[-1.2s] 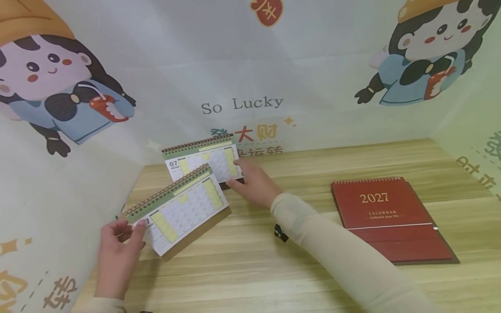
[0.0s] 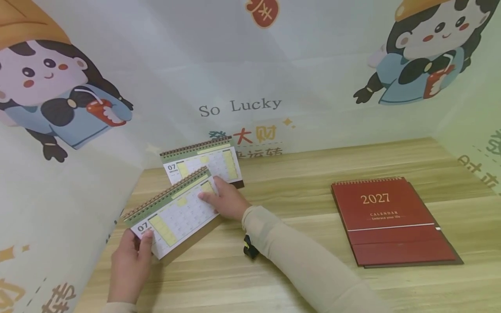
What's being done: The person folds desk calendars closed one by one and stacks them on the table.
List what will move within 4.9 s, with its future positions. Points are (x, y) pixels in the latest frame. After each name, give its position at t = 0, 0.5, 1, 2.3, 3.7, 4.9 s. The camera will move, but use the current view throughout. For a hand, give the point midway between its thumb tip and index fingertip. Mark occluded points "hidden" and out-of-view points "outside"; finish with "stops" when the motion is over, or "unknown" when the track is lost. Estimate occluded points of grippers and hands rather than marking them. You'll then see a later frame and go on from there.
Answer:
left hand: (149, 224) (149, 224) (149, 221) (148, 212) (153, 207) (156, 198)
right hand: (201, 190) (201, 191) (203, 192) (204, 194) (206, 195) (207, 204)

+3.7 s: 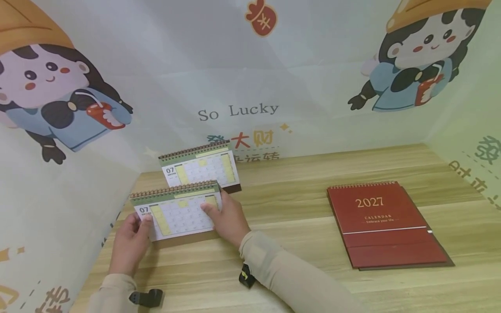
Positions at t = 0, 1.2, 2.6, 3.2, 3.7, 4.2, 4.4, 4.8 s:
left hand: (150, 210) (153, 201) (154, 195) stops
right hand: (204, 198) (204, 207) (218, 200) (215, 203) (206, 191) (198, 185) stops

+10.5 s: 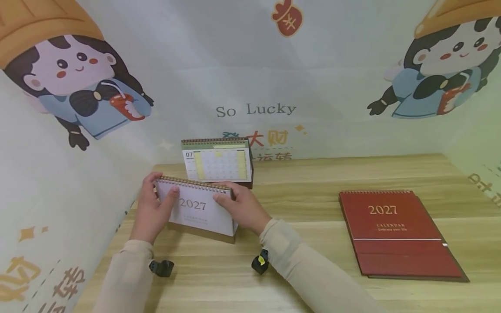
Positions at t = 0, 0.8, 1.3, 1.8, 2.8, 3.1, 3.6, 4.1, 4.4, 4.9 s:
white desk calendar with tan base: (196, 208) (197, 209) (197, 208) (196, 208) (192, 203) (190, 194) (196, 196) (208, 195) (225, 194) (250, 199)
left hand: (169, 177) (168, 178) (167, 177) (170, 181) (168, 182) (160, 175) (162, 178) (172, 181) (189, 191) (214, 195)
right hand: (209, 188) (208, 188) (209, 188) (209, 192) (207, 192) (205, 183) (215, 176) (233, 173) (247, 171) (271, 173)

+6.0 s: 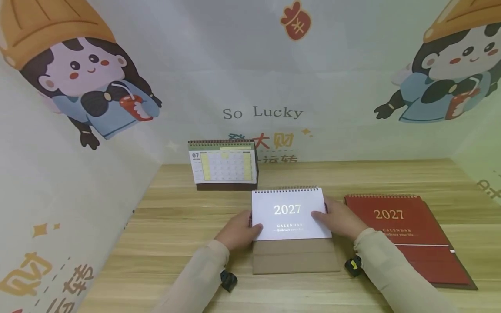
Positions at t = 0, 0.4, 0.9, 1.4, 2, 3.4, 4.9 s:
white desk calendar with tan base: (291, 229) (292, 231) (292, 232) (293, 232) (293, 232) (293, 232) (315, 225)
left hand: (253, 216) (254, 218) (256, 219) (266, 208) (271, 215) (264, 211) (269, 210)
right hand: (305, 201) (308, 204) (306, 205) (298, 198) (289, 208) (300, 200) (331, 193)

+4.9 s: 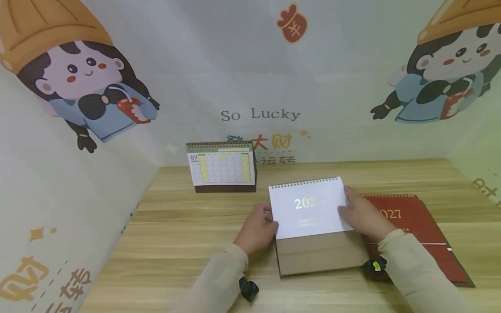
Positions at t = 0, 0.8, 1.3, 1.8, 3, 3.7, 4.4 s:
white desk calendar with tan base: (314, 225) (383, 228) (398, 233) (395, 234) (400, 232) stops
left hand: (268, 212) (331, 213) (353, 223) (347, 223) (211, 211) (191, 161) (195, 156)
right hand: (329, 194) (391, 197) unknown

